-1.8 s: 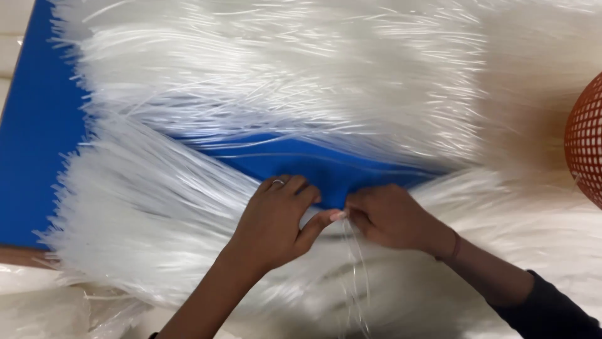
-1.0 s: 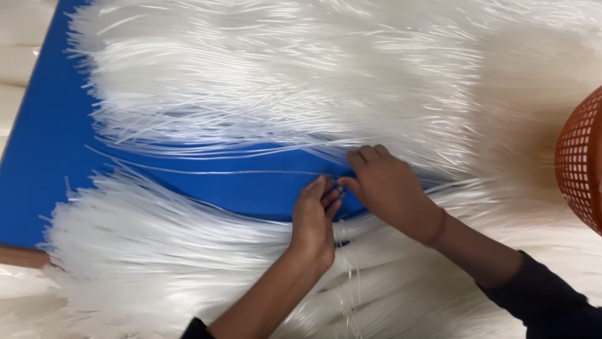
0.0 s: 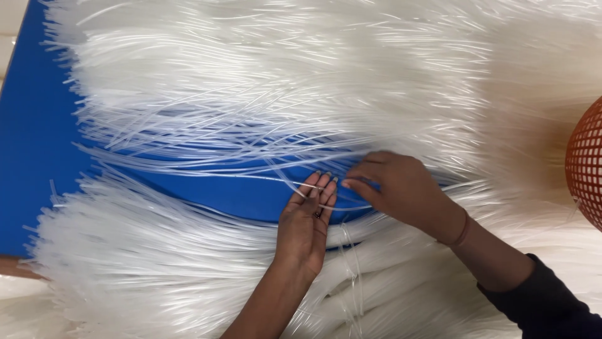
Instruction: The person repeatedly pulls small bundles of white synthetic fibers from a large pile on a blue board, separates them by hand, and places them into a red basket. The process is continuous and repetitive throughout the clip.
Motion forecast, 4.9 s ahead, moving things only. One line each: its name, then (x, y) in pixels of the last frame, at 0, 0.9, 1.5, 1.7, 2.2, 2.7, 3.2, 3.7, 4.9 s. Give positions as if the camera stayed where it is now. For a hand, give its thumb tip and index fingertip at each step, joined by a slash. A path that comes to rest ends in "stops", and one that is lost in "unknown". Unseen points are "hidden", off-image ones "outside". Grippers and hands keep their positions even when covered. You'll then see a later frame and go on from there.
bundle of white fibers: (315, 196) (321, 201) stops
left hand: (315, 191)/(318, 176) (308, 185)/(318, 179) (310, 188)/(320, 185) (310, 183)/(319, 186) (314, 183)/(321, 180) (315, 183)/(322, 185) stops
right hand: (347, 186)/(351, 181) (357, 212)/(352, 210) (350, 200)/(357, 201) (360, 194)/(364, 193) (358, 179)/(359, 180) (361, 170)/(363, 164) (357, 183)/(356, 182) (353, 187)/(354, 190) (354, 184)/(361, 187)

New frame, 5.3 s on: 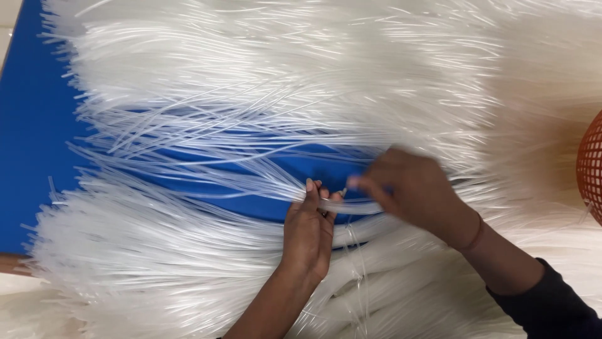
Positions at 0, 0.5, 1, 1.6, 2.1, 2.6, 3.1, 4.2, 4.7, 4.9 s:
right hand: (353, 188)/(366, 185) (358, 179)/(361, 178) (356, 169)/(368, 162) (353, 194)/(358, 192) (364, 182)/(361, 181) (355, 213)/(352, 208) (357, 203)/(354, 203) (353, 204)/(353, 200) (367, 161)/(367, 159) (353, 182)/(356, 175)

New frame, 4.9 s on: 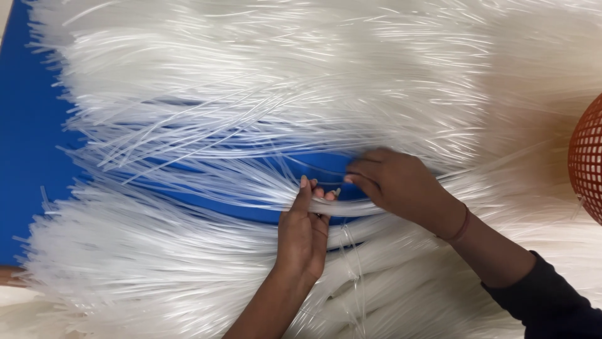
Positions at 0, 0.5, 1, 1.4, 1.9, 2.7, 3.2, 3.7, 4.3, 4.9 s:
right hand: (347, 180)/(350, 173) (355, 158)/(363, 151) (349, 204)/(357, 207) (360, 165)/(360, 163) (347, 189)/(352, 164) (354, 164)/(359, 162) (356, 168)/(356, 166) (347, 188)/(352, 184) (347, 183)/(351, 171) (358, 158)/(366, 150)

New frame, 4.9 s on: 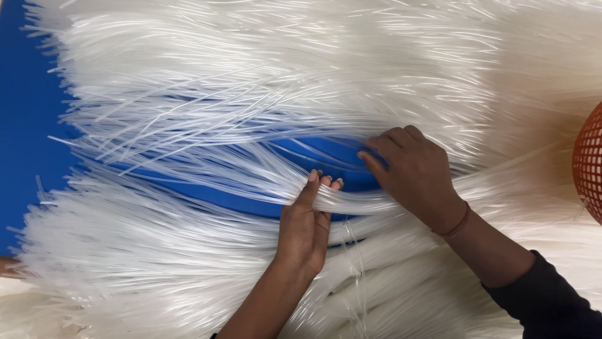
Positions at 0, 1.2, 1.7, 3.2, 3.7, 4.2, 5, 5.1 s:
left hand: (314, 174)/(323, 174) (312, 179)/(321, 176) (309, 181)/(315, 180) (309, 178)/(312, 179) (308, 179)/(313, 179) (306, 169)/(312, 179) (302, 170)/(314, 169) (302, 171)/(313, 173)
right hand: (362, 155)/(370, 146) (227, 334)/(180, 307) (374, 188)/(356, 164) unknown

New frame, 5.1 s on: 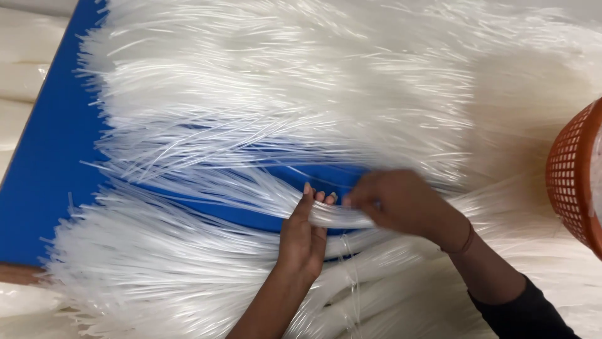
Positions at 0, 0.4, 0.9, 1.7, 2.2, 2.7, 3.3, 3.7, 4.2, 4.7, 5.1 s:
left hand: (307, 186)/(317, 189) (311, 187)/(318, 188) (314, 188)/(320, 191) (314, 188)/(321, 192) (312, 189)/(321, 189) (315, 189)/(320, 193) (316, 189)/(320, 195) (313, 189)/(322, 192) (318, 190)/(322, 194) stops
right hand: (354, 198)/(351, 198) (356, 182)/(357, 182) (357, 180)/(360, 181) (353, 200)/(347, 196) (350, 205)/(352, 201) (360, 179)/(358, 175) (346, 196)/(349, 186) (356, 189)/(352, 186) (348, 190)/(348, 178) (345, 190)/(346, 188) (344, 209)/(348, 212)

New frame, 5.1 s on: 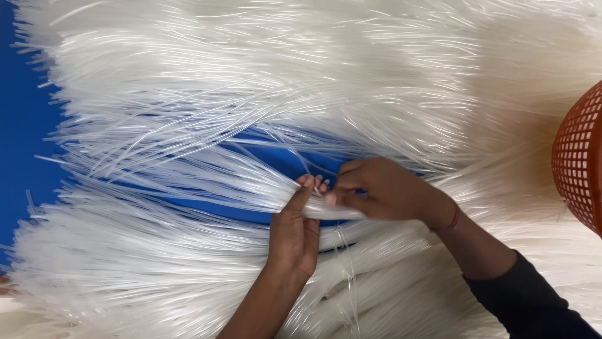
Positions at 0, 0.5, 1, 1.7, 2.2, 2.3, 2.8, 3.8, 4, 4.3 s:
bundle of white fibers: (312, 204) (309, 203) (296, 201) (132, 150) (260, 134) (218, 160) (238, 148) (200, 209) (259, 183) (289, 188)
left hand: (310, 180)/(309, 179) (297, 175)/(303, 182) (344, 203)/(335, 213) (112, 72)/(105, 74) (301, 142)/(286, 133) (288, 149)/(273, 126) (278, 163)/(259, 165) outside outside outside
right hand: (336, 197)/(341, 199) (333, 189)/(338, 197) (209, 212)/(220, 209) (121, 196)/(113, 149) (189, 134)/(151, 30) (186, 170)/(106, 52) (231, 126)/(176, 70) (227, 231)/(211, 198) (328, 190)/(323, 173) (357, 179)/(356, 172)

